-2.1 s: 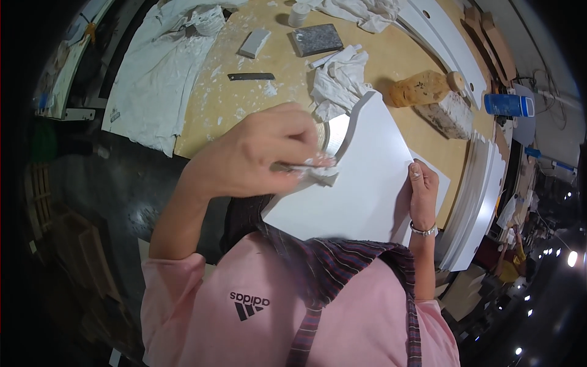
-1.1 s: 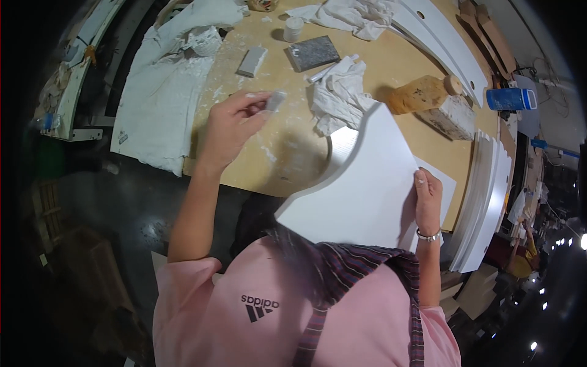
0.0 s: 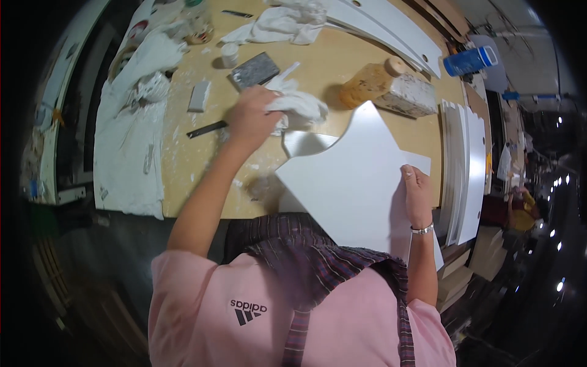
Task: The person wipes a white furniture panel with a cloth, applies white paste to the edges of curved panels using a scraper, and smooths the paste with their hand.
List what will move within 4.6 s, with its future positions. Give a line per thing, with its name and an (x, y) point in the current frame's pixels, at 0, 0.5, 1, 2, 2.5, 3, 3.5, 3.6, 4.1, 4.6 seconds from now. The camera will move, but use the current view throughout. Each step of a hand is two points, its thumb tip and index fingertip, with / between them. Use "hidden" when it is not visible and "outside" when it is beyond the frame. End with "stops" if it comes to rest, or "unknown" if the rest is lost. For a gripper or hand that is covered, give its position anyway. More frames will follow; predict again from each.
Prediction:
white curved furniture panel: (356, 188) (373, 216) (370, 231) (382, 253) (374, 256) (368, 232) (361, 250) (369, 261) (389, 255) (398, 269)
crumpled white wiping cloth: (295, 106) (330, 166) (336, 108) (378, 166) (360, 126) (426, 288) hidden hidden hidden hidden
left hand: (284, 116)/(289, 98) (253, 158)/(265, 157) (295, 88)/(302, 62) (345, 142)/(346, 124) (340, 103)/(342, 86) (418, 214)/(425, 191) (395, 189)/(396, 174) (392, 182)/(399, 167) (394, 168)/(389, 157) (387, 153)/(379, 145)
right hand: (409, 168)/(404, 175) (392, 165)/(387, 178) (384, 168)/(380, 179) (391, 193)/(387, 198) (407, 206)/(397, 213) (409, 202)/(387, 202) (379, 223)/(362, 234) (406, 235)/(385, 251) (423, 270)/(414, 272) (426, 251)/(421, 253)

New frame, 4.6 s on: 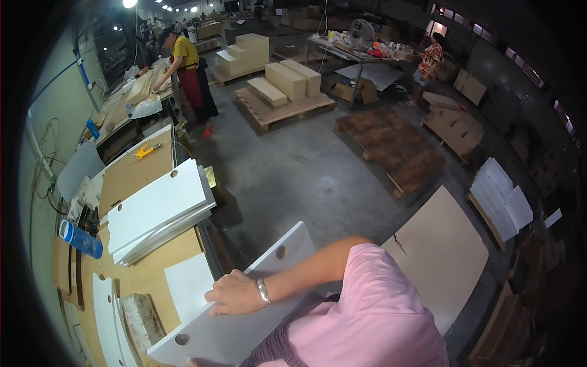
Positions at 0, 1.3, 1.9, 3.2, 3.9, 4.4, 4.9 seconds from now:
white curved furniture panel: (248, 321) (250, 319) (270, 310) (258, 318) (266, 312) stops
left hand: (190, 358)/(191, 357) outside outside outside outside outside outside
right hand: (216, 313)/(223, 301) (212, 315)/(221, 308) (231, 295)/(242, 290) (218, 311)/(228, 304) (224, 299)/(232, 292) stops

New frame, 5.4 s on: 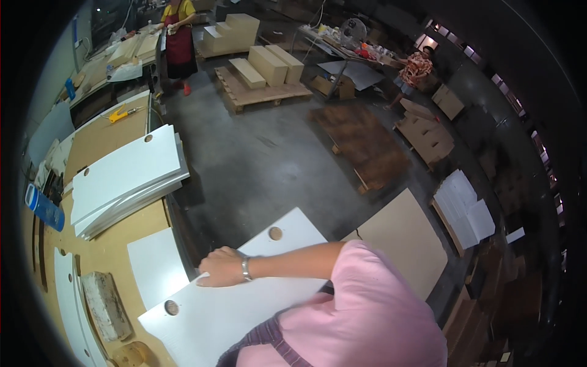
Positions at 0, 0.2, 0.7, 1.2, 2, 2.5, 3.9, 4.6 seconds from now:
white curved furniture panel: (246, 295) (260, 303) (271, 320) (262, 322) (238, 309) (190, 296) (191, 333) (198, 298)
crumpled white wiping cloth: hidden hidden hidden (187, 363) outside outside hidden hidden
left hand: outside outside outside outside/(203, 365) outside outside outside outside
right hand: (204, 285)/(213, 277) (226, 286)/(237, 279) (244, 295)/(251, 287) (239, 299)/(249, 291) (220, 277)/(228, 273) (161, 274)/(169, 273) (157, 336)/(161, 324) (163, 287)/(173, 279)

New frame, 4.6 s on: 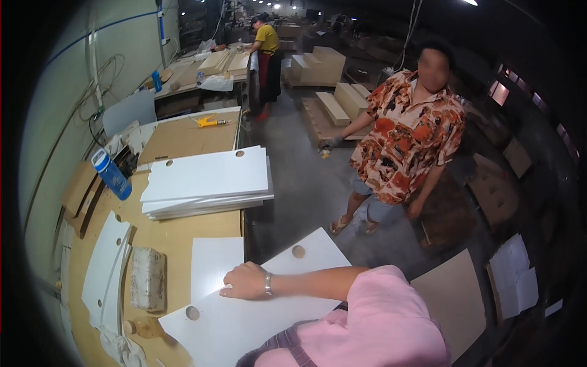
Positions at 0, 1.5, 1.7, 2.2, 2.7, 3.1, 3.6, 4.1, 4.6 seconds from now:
white curved furniture panel: (257, 312) (238, 355) (233, 350) (237, 349) (240, 356) (226, 336) (225, 343) (249, 351) (245, 363)
right hand: (225, 292)/(235, 288) (196, 329)/(203, 317) (193, 326)/(199, 314) (199, 340)/(207, 326) (203, 346)/(207, 332) (189, 318)/(194, 313) (192, 332)/(199, 323) (206, 336)/(206, 325) (208, 343)/(210, 328)

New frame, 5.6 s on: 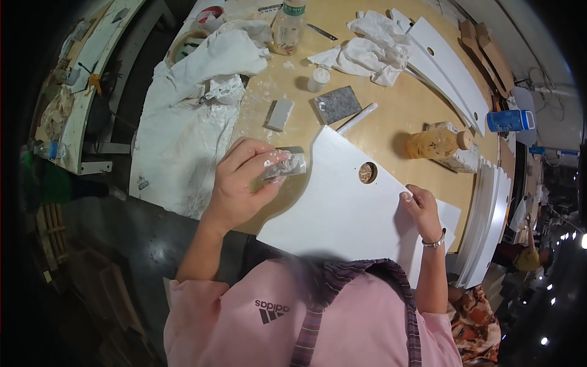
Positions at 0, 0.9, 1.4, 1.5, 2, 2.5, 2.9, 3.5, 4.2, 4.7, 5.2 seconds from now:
white curved furniture panel: (349, 216) (353, 209) (357, 213) (367, 209) (356, 224) (350, 225) (346, 224) (353, 220) (377, 188) (386, 155) (353, 202)
small paste-covered scraper: (284, 167) (314, 160) (298, 149) (302, 162) (296, 167) (293, 157) (292, 160) (310, 126) (281, 141) (274, 152) (248, 194)
left hand: (274, 177)/(281, 155) (296, 164)/(308, 149) (283, 161)/(293, 143) (285, 171)/(295, 151) (284, 177)/(292, 158) (281, 168)/(292, 151) (276, 172)/(288, 155) (293, 138)/(309, 120) (274, 154)/(269, 138) (275, 162)/(266, 146) (252, 204)/(244, 188)
right hand: (401, 193)/(410, 204) (406, 194)/(412, 207) (410, 192)/(414, 205) (419, 189)/(421, 203) (408, 195)/(410, 209) (398, 197)/(395, 201) (396, 195)/(396, 208) (404, 193)/(408, 212) (408, 168)/(407, 171) (422, 175)/(420, 154) (396, 169)/(396, 174)

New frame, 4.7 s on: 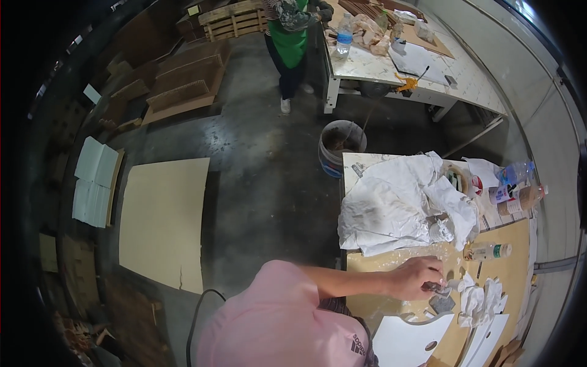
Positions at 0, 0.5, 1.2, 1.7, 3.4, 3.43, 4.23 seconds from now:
white curved furniture panel: (408, 347) (376, 342) (369, 358) (376, 348) (374, 351) stops
small paste-covered scraper: (437, 288) (421, 286) (441, 322) (459, 315) (444, 314) (446, 315) (409, 324)
left hand: (430, 291)/(443, 284) (412, 290)/(428, 284) (435, 315)/(447, 320) (452, 306)/(465, 314) (433, 306)/(447, 312) (437, 307)/(452, 313) (405, 313)/(419, 321)
right hand: outside (413, 357)/(407, 359) outside outside stops

